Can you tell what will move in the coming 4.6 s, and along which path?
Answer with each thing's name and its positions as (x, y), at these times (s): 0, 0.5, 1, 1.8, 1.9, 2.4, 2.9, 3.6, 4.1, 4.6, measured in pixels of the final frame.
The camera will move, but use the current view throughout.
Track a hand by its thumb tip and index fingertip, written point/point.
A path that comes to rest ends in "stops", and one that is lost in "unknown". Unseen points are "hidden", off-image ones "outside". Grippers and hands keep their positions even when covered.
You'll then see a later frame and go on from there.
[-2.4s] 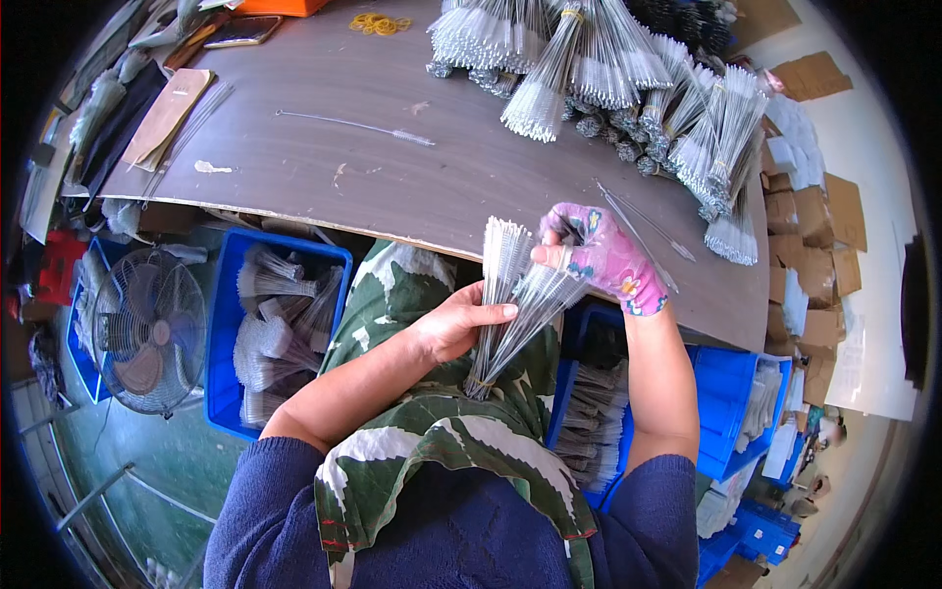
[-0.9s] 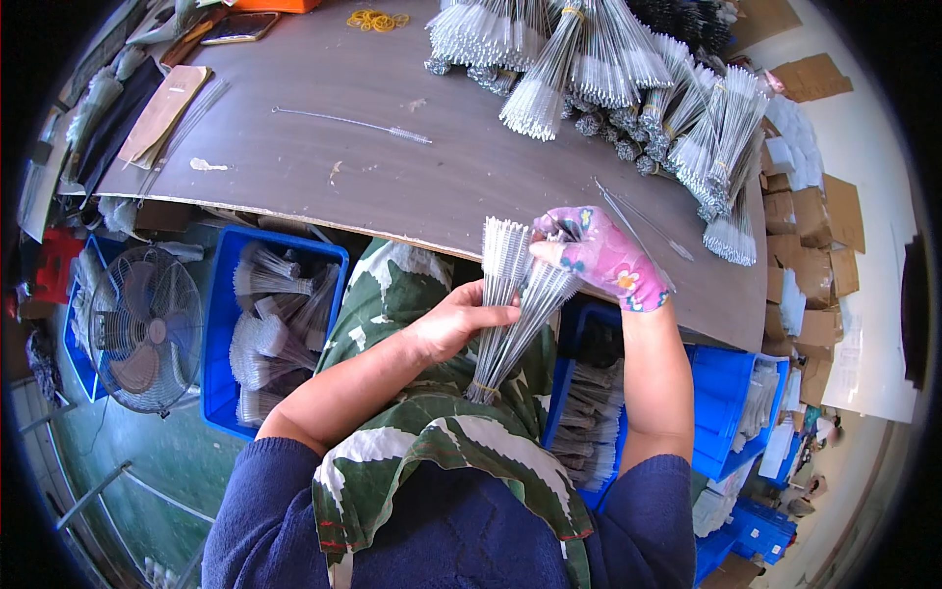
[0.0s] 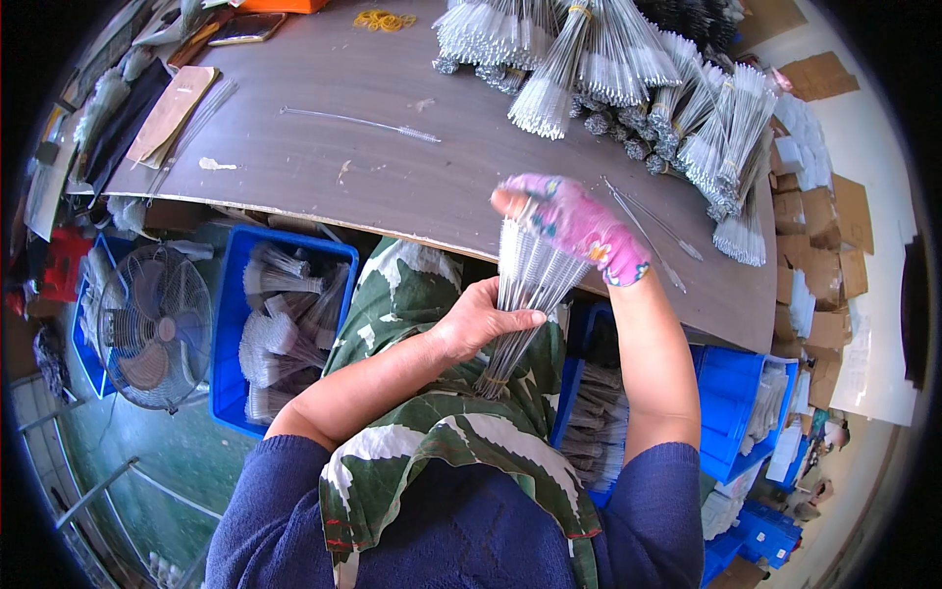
bundle of white straw brushes: (524, 297) (524, 302) (518, 300) (522, 303) (522, 301) (527, 191) (524, 218) (519, 212) (523, 227) (540, 238)
left hand: (543, 317)/(540, 298) (517, 314)/(526, 303) (520, 317)/(524, 299) (519, 319)/(534, 330) (521, 317)/(534, 328) (519, 220)/(521, 216) (517, 252)/(530, 239) (519, 244)/(520, 220) (531, 264)/(535, 243) (541, 276)/(546, 262)
right hand: (499, 207)/(507, 208) (524, 253)/(509, 218) (527, 246)/(515, 222) (527, 281)/(516, 254) (533, 275)/(523, 247) (532, 214)/(548, 197) (564, 240)/(566, 223) (568, 246)/(583, 226) (550, 239)/(567, 216) (547, 251)/(557, 237)

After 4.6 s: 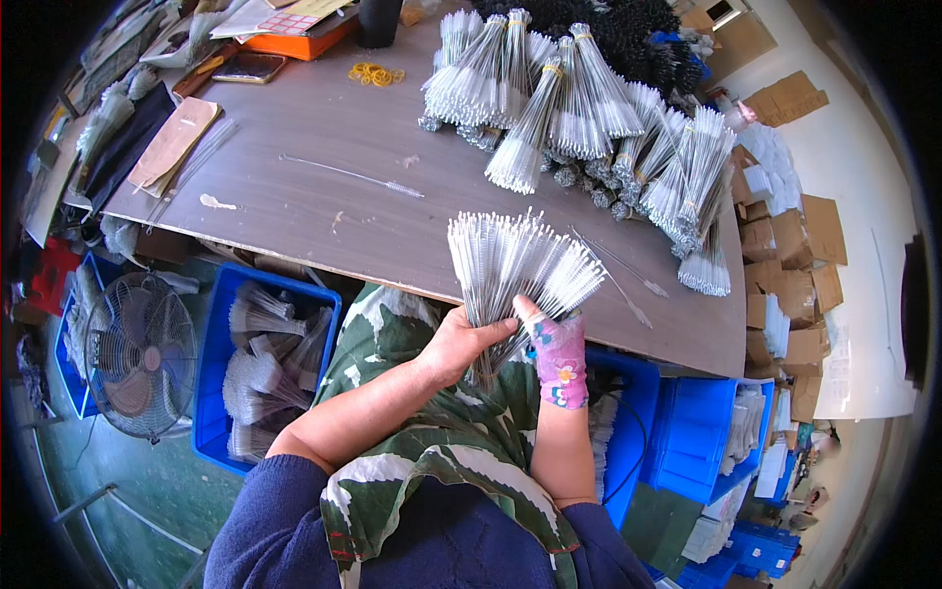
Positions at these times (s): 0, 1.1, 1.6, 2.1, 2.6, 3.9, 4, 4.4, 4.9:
bundle of white straw brushes: (511, 286) (512, 286) (506, 287) (506, 291) (510, 296) (591, 240) (600, 228) (597, 234) (553, 267)
small teal-handled scissors: hidden hidden hidden hidden hidden hidden hidden (568, 287) (555, 341)
left hand: (512, 320)/(517, 307) (499, 308)/(509, 304) (490, 311)/(499, 302) (481, 315)/(500, 294) (474, 332)/(503, 296) (509, 298)/(507, 262) (530, 292)/(522, 244) (546, 285)/(540, 241) (537, 336)/(507, 301)
right hand: (517, 297)/(526, 284) (521, 295)/(536, 282) (531, 295)/(550, 281) (541, 294)/(557, 282) (543, 297)/(562, 286) (568, 246)/(605, 226) (584, 238)/(618, 221) (589, 240)/(593, 237) (554, 285)/(572, 260)

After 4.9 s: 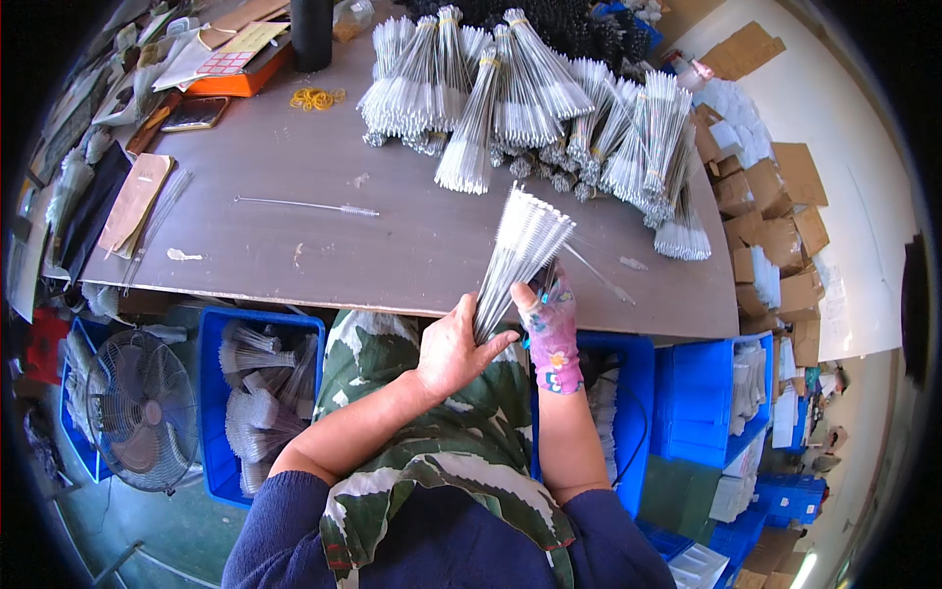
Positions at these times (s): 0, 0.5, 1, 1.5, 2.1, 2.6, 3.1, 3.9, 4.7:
bundle of white straw brushes: (515, 262) (514, 304) (521, 306) (609, 320) (634, 479) (553, 430) hidden hidden hidden
bundle of white straw brushes: hidden hidden hidden hidden hidden hidden hidden (656, 129) (556, 242)
small teal-handled scissors: (530, 336) (536, 358) (528, 377) (616, 373) hidden hidden hidden hidden hidden
left hand: (511, 334)/(476, 304) (484, 326)/(505, 335) (510, 359)/(483, 346) (495, 350)/(497, 332) (478, 280)/(482, 269) (470, 285)/(471, 276) (481, 296)/(478, 290) (503, 318)/(497, 312) (499, 317)/(502, 296)
right hand: (518, 281)/(535, 251) (535, 306)/(540, 291) (517, 322)/(525, 307) (632, 319)/(632, 310) (630, 479)/(643, 473) (573, 431)/(571, 420) (589, 445)/(595, 436) (641, 153)/(675, 158) (583, 298)/(557, 298)

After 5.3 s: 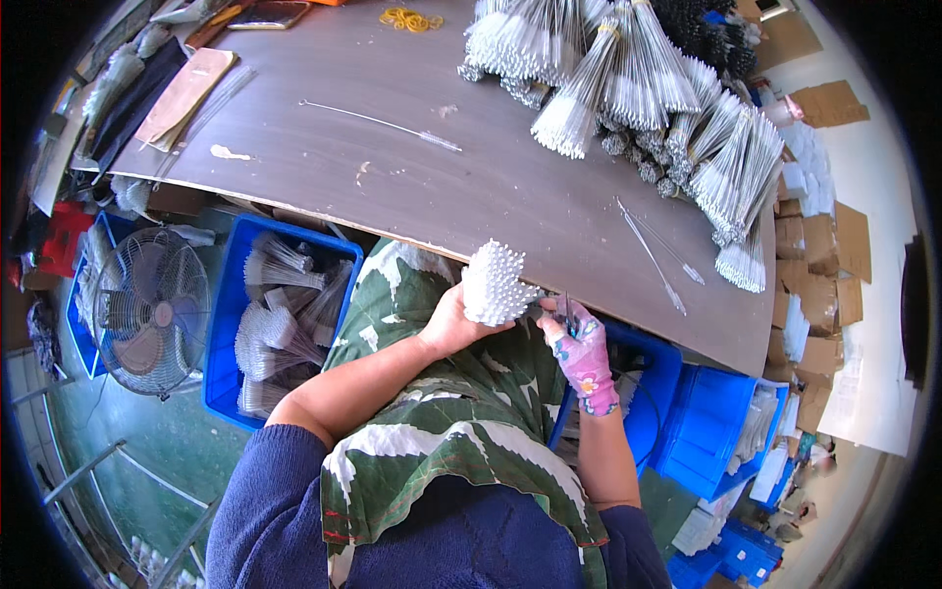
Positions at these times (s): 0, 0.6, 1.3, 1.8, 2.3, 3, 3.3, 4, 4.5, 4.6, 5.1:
bundle of white straw brushes: (495, 287) (493, 299) (498, 320) (496, 294) (489, 292) stops
small teal-handled scissors: (568, 320) (549, 263) (548, 275) (563, 282) (611, 270) (665, 258) (655, 261) (625, 280) stops
small bunch of straw brushes: hidden hidden hidden hidden (576, 258) (617, 212) (606, 212) (583, 211) (579, 223) (578, 223) (567, 216)
single wire straw brush: hidden hidden hidden hidden hidden (530, 197) (530, 197) (329, 157) (385, 155) (392, 149) (413, 151)
left hand: (510, 325)/(506, 288) (504, 340)/(513, 302) (483, 376)/(507, 345) (506, 344)/(494, 290) (495, 329)/(504, 311) (448, 294)/(443, 272) (494, 217)/(509, 181) (362, 152)/(382, 159) (423, 156)/(446, 171) (428, 154)/(450, 168) (442, 167)/(460, 181)
right hand: (546, 321)/(544, 304) (526, 255)/(524, 253) (527, 290)/(515, 274) (535, 285)/(541, 272) (617, 224)/(621, 215) (705, 217)/(696, 216) (687, 224)/(677, 222) (654, 247)/(641, 252) (651, 252)/(637, 256) (652, 254)/(638, 257) (640, 242)/(634, 245)

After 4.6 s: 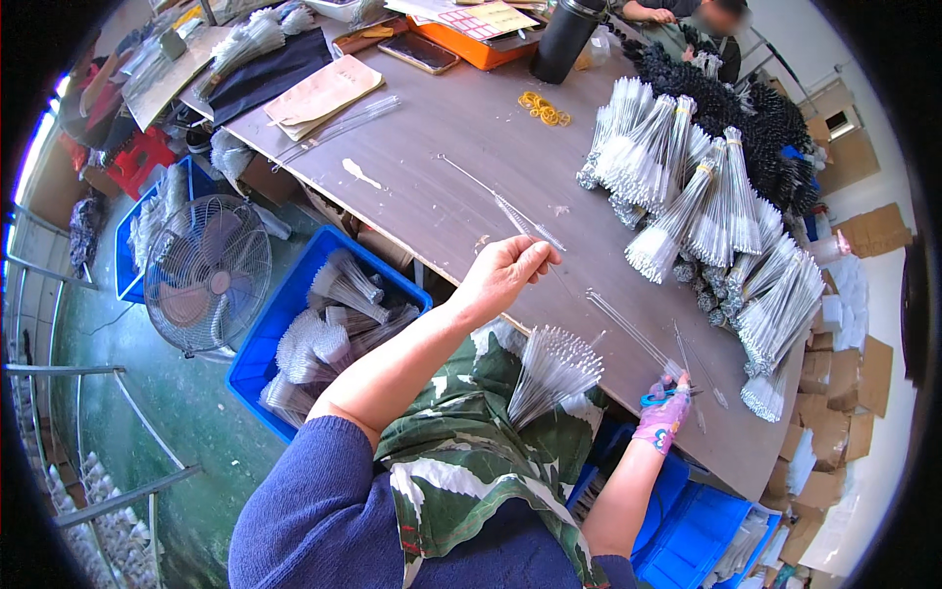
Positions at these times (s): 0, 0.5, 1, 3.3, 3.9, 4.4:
small teal-handled scissors: (656, 396) (657, 392) (649, 396) (608, 395) (604, 397) (601, 396)
small bunch of straw brushes: (634, 331) (628, 324) (622, 330) (556, 380) (549, 400) (535, 402)
single wire straw brush: (524, 234) (567, 254) hidden hidden hidden hidden
left hand: (546, 246)/(557, 262) (573, 269)/(578, 282) (550, 401)/(564, 388) (546, 389)/(535, 396) (543, 393)/(543, 420) (536, 378)/(547, 411)
right hand: (690, 371)/(677, 372) (683, 358)/(677, 360) (678, 359)/(672, 363) (575, 395)/(591, 367) (577, 391)/(582, 379) (569, 384)/(579, 383)

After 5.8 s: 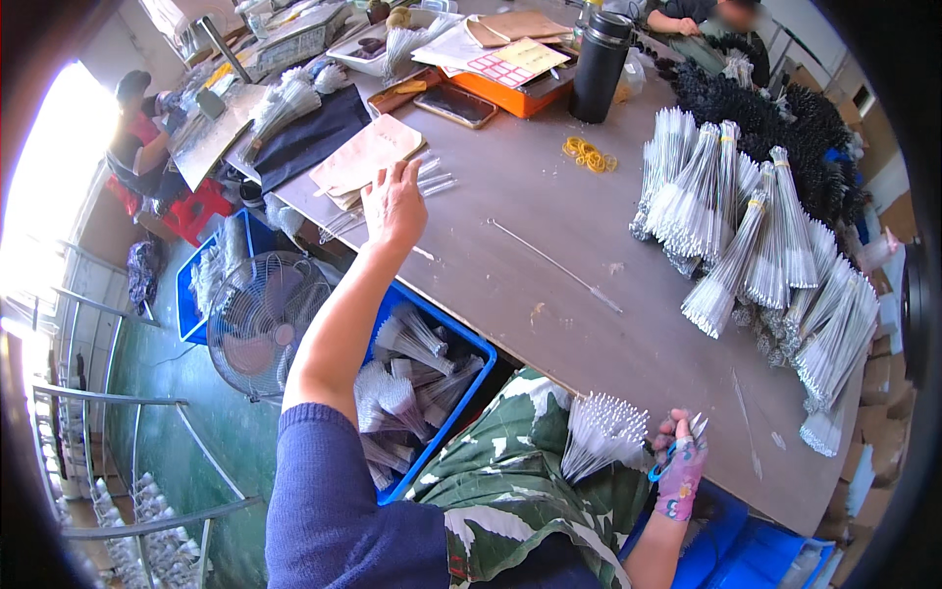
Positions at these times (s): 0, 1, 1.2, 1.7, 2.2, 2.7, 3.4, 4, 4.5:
small teal-handled scissors: (680, 445) (675, 453) (676, 456) (656, 452) (783, 512) (691, 369) (675, 361) (661, 354) (650, 329)
single wire straw brush: hidden hidden hidden hidden (768, 477) (593, 299) stops
single wire straw brush: hidden hidden hidden hidden hidden hidden (692, 441) (591, 308) (596, 318)
left hand: (415, 194)/(418, 166) (509, 364)/(511, 357) (564, 456)/(565, 428) (597, 458)/(609, 447) (599, 459)/(606, 451) (599, 459)/(608, 449) (597, 458)/(605, 446) (549, 318)/(551, 286) (577, 290)/(575, 254)
right hand: (687, 417)/(680, 412) (660, 443)/(654, 433) (649, 449)/(650, 441) (631, 446)/(640, 439) (820, 486)/(812, 487) (673, 355)/(675, 350) (764, 423)/(763, 423) (642, 353)/(645, 347) (633, 340)/(639, 327)

